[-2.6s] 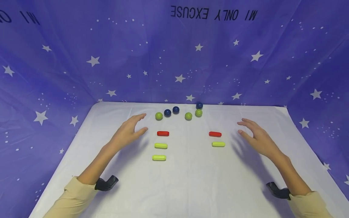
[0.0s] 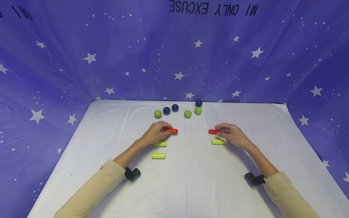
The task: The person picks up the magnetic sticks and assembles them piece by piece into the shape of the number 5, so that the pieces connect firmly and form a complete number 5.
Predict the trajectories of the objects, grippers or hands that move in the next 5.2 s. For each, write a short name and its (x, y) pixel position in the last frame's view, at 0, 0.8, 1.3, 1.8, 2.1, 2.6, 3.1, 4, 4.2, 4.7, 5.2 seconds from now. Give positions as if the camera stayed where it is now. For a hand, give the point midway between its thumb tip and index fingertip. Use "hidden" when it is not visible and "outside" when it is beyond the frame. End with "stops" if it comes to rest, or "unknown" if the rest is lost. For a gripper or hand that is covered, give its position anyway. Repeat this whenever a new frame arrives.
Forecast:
red magnetic stick: (172, 131) (181, 132) (184, 133) (186, 133) (186, 133) (187, 133) stops
green magnetic ball: (198, 111) (198, 111) (198, 111) (198, 111) (198, 111) (198, 111) (198, 111) (199, 112) (199, 115) (200, 123) (199, 128)
left hand: (171, 131) (179, 133) (183, 134) (185, 134) (185, 134) stops
right hand: (216, 132) (212, 126) (207, 117) (202, 112) (201, 111) (199, 110) (199, 110) (200, 113) (200, 115) (200, 124) (199, 129)

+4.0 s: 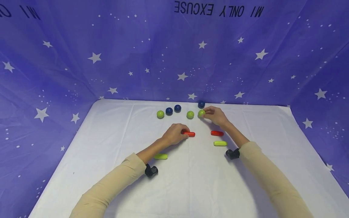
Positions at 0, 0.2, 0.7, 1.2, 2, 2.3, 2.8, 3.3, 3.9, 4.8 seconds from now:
red magnetic stick: (189, 134) (189, 134) (191, 133) (191, 133) (192, 130) (193, 130) stops
green magnetic ball: (202, 113) (202, 116) (202, 124) (202, 129) stops
left hand: (188, 135) (188, 135) (190, 134) (190, 134) (191, 131) (192, 130) (192, 130) (193, 130) (185, 121) (158, 113)
right hand: (202, 114) (203, 116) (203, 124) (202, 129) stops

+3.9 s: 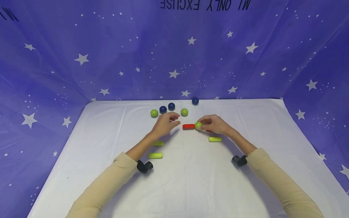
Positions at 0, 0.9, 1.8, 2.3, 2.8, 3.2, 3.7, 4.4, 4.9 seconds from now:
green magnetic ball: (154, 113) (154, 113) (155, 114) (169, 120) (175, 124) (177, 125) stops
left hand: (178, 119) (151, 112) (154, 114) (167, 120) (174, 125) (176, 126) stops

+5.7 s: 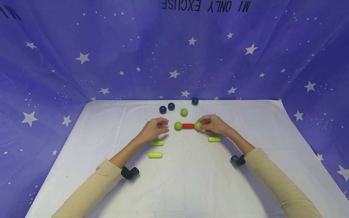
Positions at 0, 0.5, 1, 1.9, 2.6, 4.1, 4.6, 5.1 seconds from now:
yellow magnetic stick: (157, 143) (157, 143) (157, 143) (171, 138) (175, 137) (179, 135) stops
left hand: (167, 126) (156, 139) (158, 143) (171, 137) (175, 136) (178, 134) (178, 134) (169, 125)

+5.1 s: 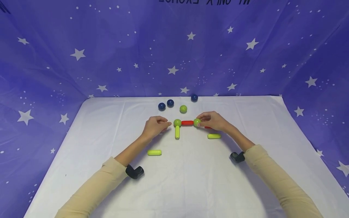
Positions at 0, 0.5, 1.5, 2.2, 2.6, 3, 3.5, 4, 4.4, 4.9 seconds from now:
dark blue magnetic ball: (161, 107) (161, 107) (162, 106) (166, 114) (169, 128) (172, 140) (175, 142) stops
left hand: (168, 123) (159, 109) (161, 106) (164, 114) (167, 129) (170, 141) (174, 144) stops

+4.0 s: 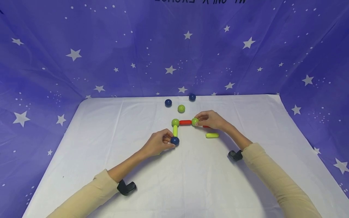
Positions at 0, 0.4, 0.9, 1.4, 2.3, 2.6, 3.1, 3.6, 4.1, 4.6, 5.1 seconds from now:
yellow magnetic stick: (212, 135) (212, 135) (212, 135) (212, 135) (212, 135) (208, 136) (195, 141) (188, 141) stops
right hand: (195, 122) (195, 122) (195, 122) (202, 120) (213, 136) (210, 137) (196, 142) (189, 143) (188, 143) (191, 134) (198, 112)

